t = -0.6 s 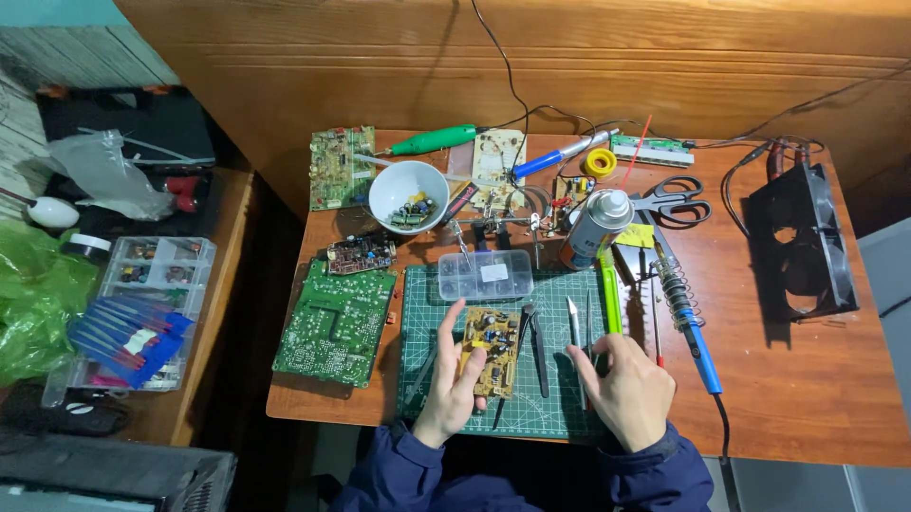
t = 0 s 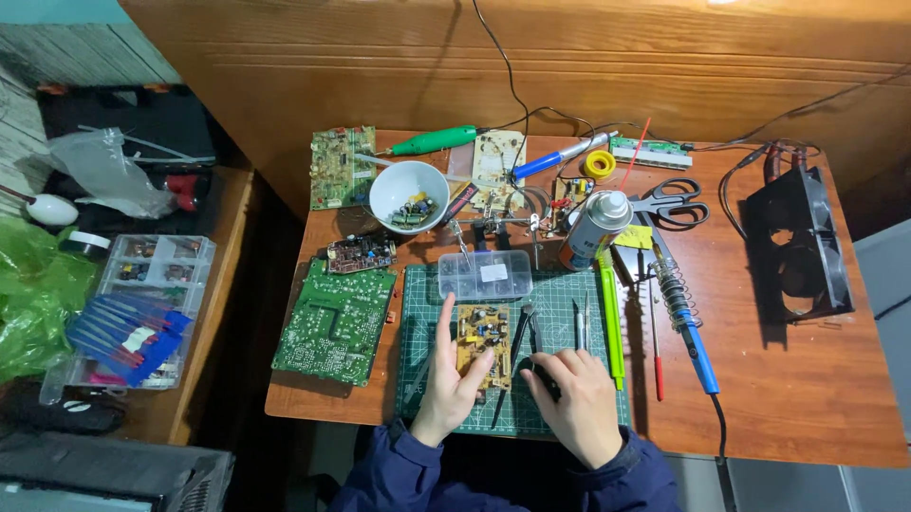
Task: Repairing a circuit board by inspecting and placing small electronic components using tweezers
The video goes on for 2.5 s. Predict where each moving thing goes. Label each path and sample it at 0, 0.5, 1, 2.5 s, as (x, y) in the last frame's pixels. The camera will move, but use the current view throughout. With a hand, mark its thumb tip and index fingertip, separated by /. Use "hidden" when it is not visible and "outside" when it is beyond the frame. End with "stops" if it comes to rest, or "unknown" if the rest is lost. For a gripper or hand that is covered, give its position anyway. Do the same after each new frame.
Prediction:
small yellow-brown circuit board: (484, 346) (469, 337) (467, 337) (482, 341)
thin black brush: (508, 374) (508, 374) hidden (590, 366)
left hand: (487, 349)/(449, 294) (460, 345)/(429, 294) (453, 346)/(422, 302) (478, 351)/(452, 300)
right hand: (525, 372)/(537, 361) (522, 373)/(528, 352) (518, 357)/(516, 356) (571, 359)/(557, 350)

